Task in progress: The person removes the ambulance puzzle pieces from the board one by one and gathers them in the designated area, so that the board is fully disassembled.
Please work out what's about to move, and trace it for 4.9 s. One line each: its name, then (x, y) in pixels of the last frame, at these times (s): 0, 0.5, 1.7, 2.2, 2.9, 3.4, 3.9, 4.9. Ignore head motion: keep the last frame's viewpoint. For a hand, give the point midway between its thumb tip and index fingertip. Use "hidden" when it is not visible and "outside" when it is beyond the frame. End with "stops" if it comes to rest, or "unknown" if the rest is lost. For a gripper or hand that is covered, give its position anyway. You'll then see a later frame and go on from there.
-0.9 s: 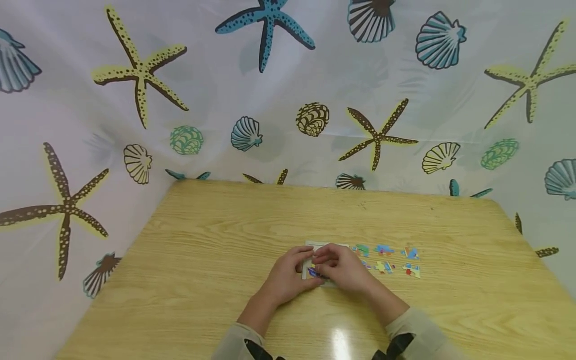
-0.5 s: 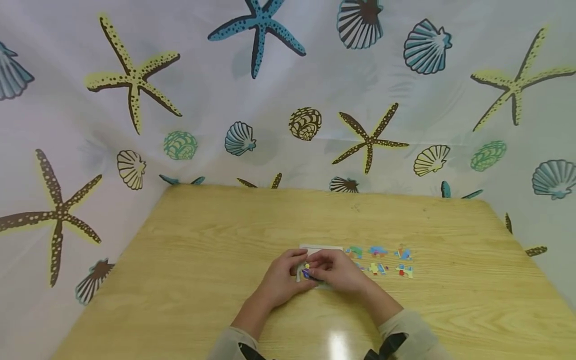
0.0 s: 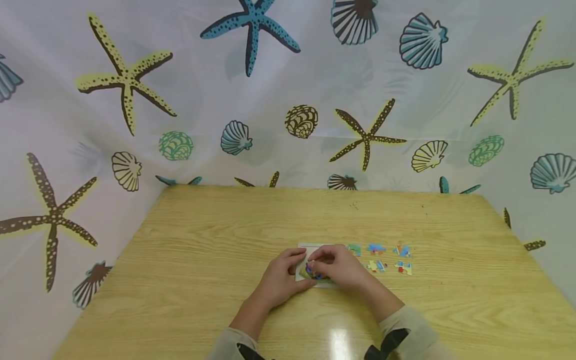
puzzle piece with dark blue and purple pattern: (311, 269) (327, 265) (354, 281) stops
puzzle piece with blue wheel and red tab: hidden (318, 277) (318, 277) (318, 277) (317, 276) (317, 276) (325, 276) (367, 280)
right hand: (292, 256) (308, 251) (334, 267) (315, 256) (301, 263) (300, 262) (308, 258) (347, 263)

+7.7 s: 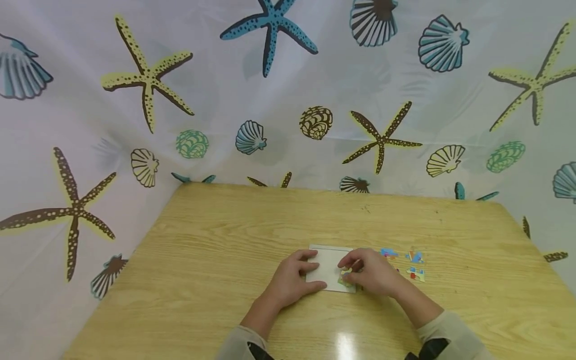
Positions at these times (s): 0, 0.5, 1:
yellow-green corner puzzle piece with blue wheel: (345, 277) (352, 278) (379, 278)
right hand: (321, 263) (334, 262) (357, 263)

